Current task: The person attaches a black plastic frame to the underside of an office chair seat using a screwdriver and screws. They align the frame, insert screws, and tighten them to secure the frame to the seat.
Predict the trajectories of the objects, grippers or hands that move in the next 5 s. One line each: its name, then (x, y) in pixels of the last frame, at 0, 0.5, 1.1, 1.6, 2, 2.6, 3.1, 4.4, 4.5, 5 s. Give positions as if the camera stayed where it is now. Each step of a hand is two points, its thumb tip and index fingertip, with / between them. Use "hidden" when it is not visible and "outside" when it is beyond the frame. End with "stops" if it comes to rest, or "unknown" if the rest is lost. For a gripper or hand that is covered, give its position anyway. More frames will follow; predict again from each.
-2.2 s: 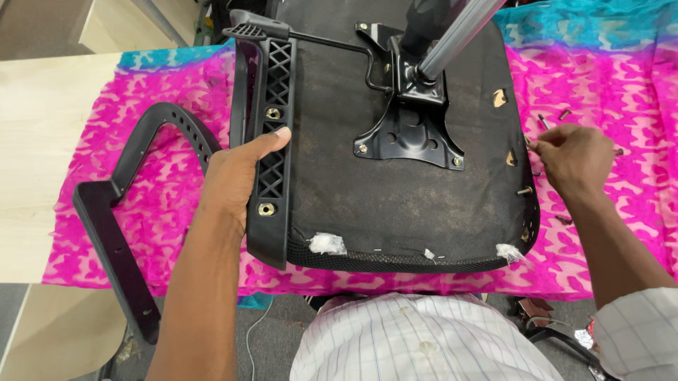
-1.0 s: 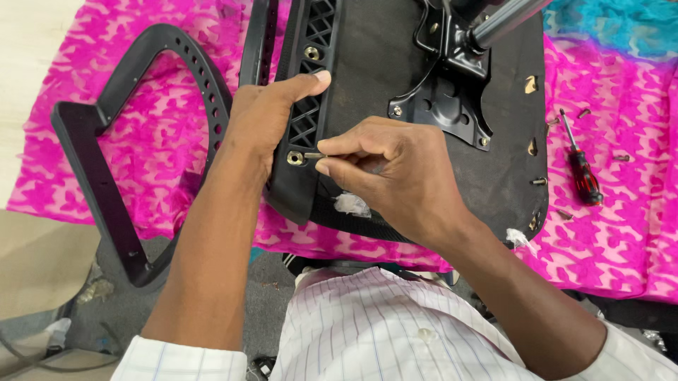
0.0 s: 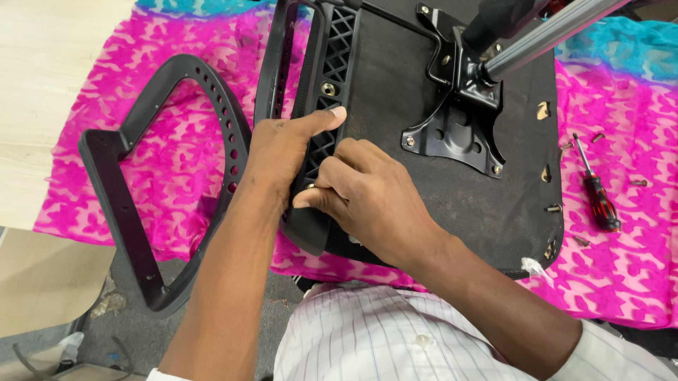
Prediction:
right hand: (300, 203)/(326, 187) (309, 201)/(321, 194) (312, 198)/(323, 187) (317, 201)/(318, 184) (298, 188)/(316, 179) (295, 195)/(321, 181) (293, 194)/(324, 182) (310, 201)/(314, 186) (304, 196)/(322, 184) (313, 196)/(311, 186)

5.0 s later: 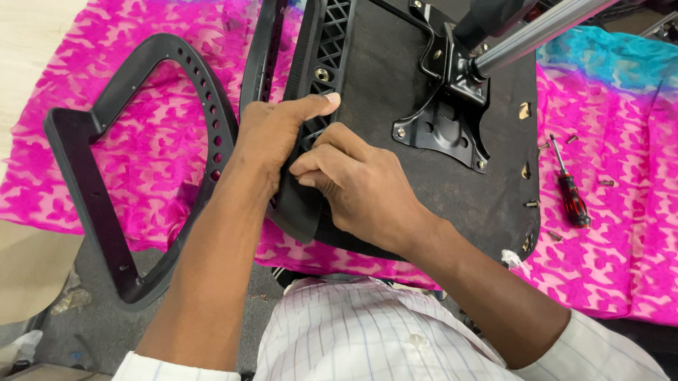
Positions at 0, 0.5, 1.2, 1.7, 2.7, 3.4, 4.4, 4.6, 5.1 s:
red and black screwdriver: (568, 186) (568, 186) (568, 186) (568, 186) (568, 186) (561, 179) (424, 196) (415, 199) (419, 189)
right hand: (302, 181)/(301, 170) (299, 183)/(312, 169) (297, 186)/(317, 170) (302, 184)/(313, 167) (361, 140)/(379, 154) (556, 197)/(569, 193) (433, 213)/(456, 188) (428, 216)/(449, 193) (430, 202)/(449, 182)

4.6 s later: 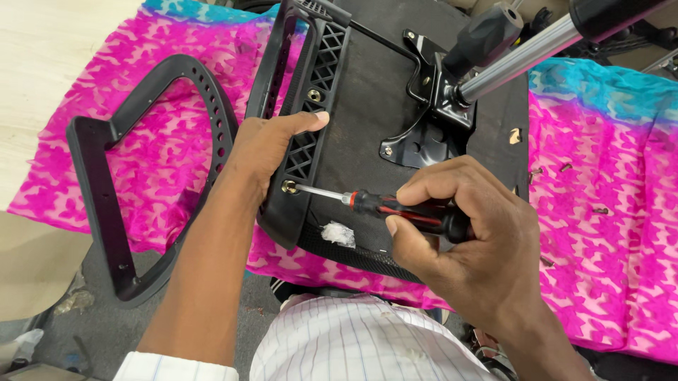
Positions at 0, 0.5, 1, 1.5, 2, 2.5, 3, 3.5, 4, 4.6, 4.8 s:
metal screw: (289, 186) (290, 184) (288, 183) (284, 184) (281, 185) (275, 183) (281, 184) stops
red and black screwdriver: (381, 204) (382, 194) (378, 177) (336, 144) (287, 137) (277, 112) (258, 119) (280, 108) (283, 126) (284, 133) (279, 122)
right hand: (395, 222)/(413, 199) (397, 208)/(412, 189) (377, 197)/(404, 153) (351, 172)/(356, 92) (289, 178)/(311, 82) (309, 127)/(324, 25) (282, 163)/(305, 56) (287, 171)/(310, 74) (283, 189)/(315, 80) (283, 197)/(301, 76) (320, 143)/(303, 55)

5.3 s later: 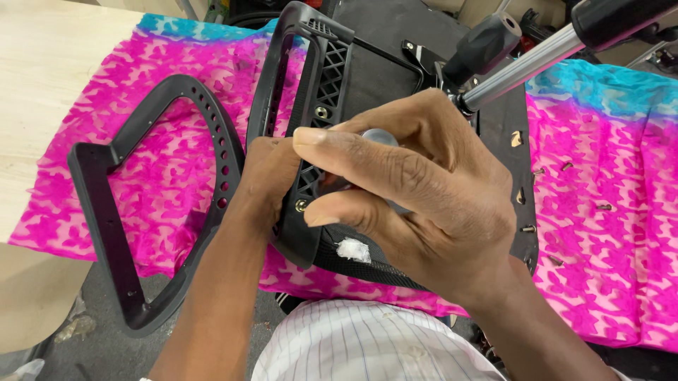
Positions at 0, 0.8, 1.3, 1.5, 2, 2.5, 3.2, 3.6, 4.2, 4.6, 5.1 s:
red and black screwdriver: (337, 180) (334, 136) (324, 158) (339, 136) (344, 146) (345, 150) (354, 152) (347, 140) (341, 135) (358, 125) (340, 154)
left hand: (314, 140)/(317, 156) (325, 132)/(322, 152) (322, 133)/(324, 148) (326, 133)/(323, 147) (330, 133)/(324, 146) (330, 132)/(325, 148) (332, 134)/(316, 154) (324, 129)/(323, 144) (329, 131)/(322, 148) (323, 129)/(324, 150) (326, 133)/(317, 148)
right hand: (319, 221)/(323, 130) (297, 184)/(329, 67) (293, 195)/(312, 97) (295, 190)/(320, 92) (307, 170)/(346, 86) (292, 162)/(328, 81) (298, 168)/(335, 91) (348, 146)/(348, 72) (310, 173)/(343, 80) (316, 158)/(343, 66) (292, 188)/(335, 106)

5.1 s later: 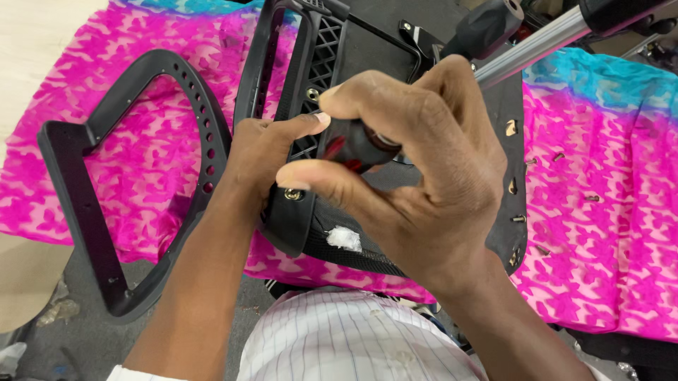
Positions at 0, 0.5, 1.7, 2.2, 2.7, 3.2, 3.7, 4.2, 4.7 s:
red and black screwdriver: (344, 146) (335, 149) (345, 150) (351, 130) (364, 140) (336, 170) (389, 139) (465, 195) (544, 233)
left hand: (319, 120)/(309, 135) (317, 126)/(310, 138) (313, 123)/(305, 138) (316, 120)/(315, 132) (315, 122)/(314, 134) (309, 118)/(312, 136) (319, 119)/(310, 135) (337, 112)/(273, 73) (343, 117)/(298, 82)
right hand: (290, 184)/(340, 92) (296, 190)/(321, 95) (332, 175)/(345, 77) (336, 152)/(352, 60) (321, 161)/(358, 54) (316, 194)/(337, 119) (391, 118)/(453, 47) (460, 136)/(453, 143) (538, 205)/(546, 199)

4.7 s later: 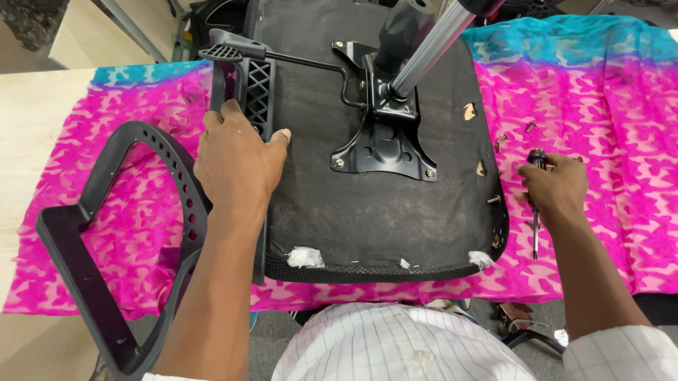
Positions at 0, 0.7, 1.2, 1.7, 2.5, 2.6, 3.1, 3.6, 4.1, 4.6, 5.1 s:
black plastic armrest frame: (254, 129) (261, 130) (258, 131) (257, 131) (243, 141) (240, 144) (240, 144) (248, 146) (248, 154) (255, 159) (253, 154)
metal screw: hidden hidden hidden hidden hidden (496, 166) (319, 135) (255, 123) (266, 135) (270, 134) (269, 129)
left hand: (285, 135)/(235, 116) (290, 134)/(231, 107) (290, 136)/(227, 107) (290, 137)/(232, 101) (273, 157)/(225, 96) (269, 156)/(217, 93) (260, 137)/(210, 105) (219, 99)/(256, 113) (224, 94)/(254, 112) (231, 102)/(263, 115) (236, 94)/(257, 122)
right hand: (521, 168)/(530, 161) (518, 141)/(527, 138) (496, 171)/(494, 161) (489, 173)/(491, 168) (498, 161)/(502, 160) (499, 153)/(501, 151) (322, 116)/(325, 117) (266, 119)/(266, 115) (278, 124)/(280, 123) (283, 126)/(283, 121) (277, 124)/(280, 118)

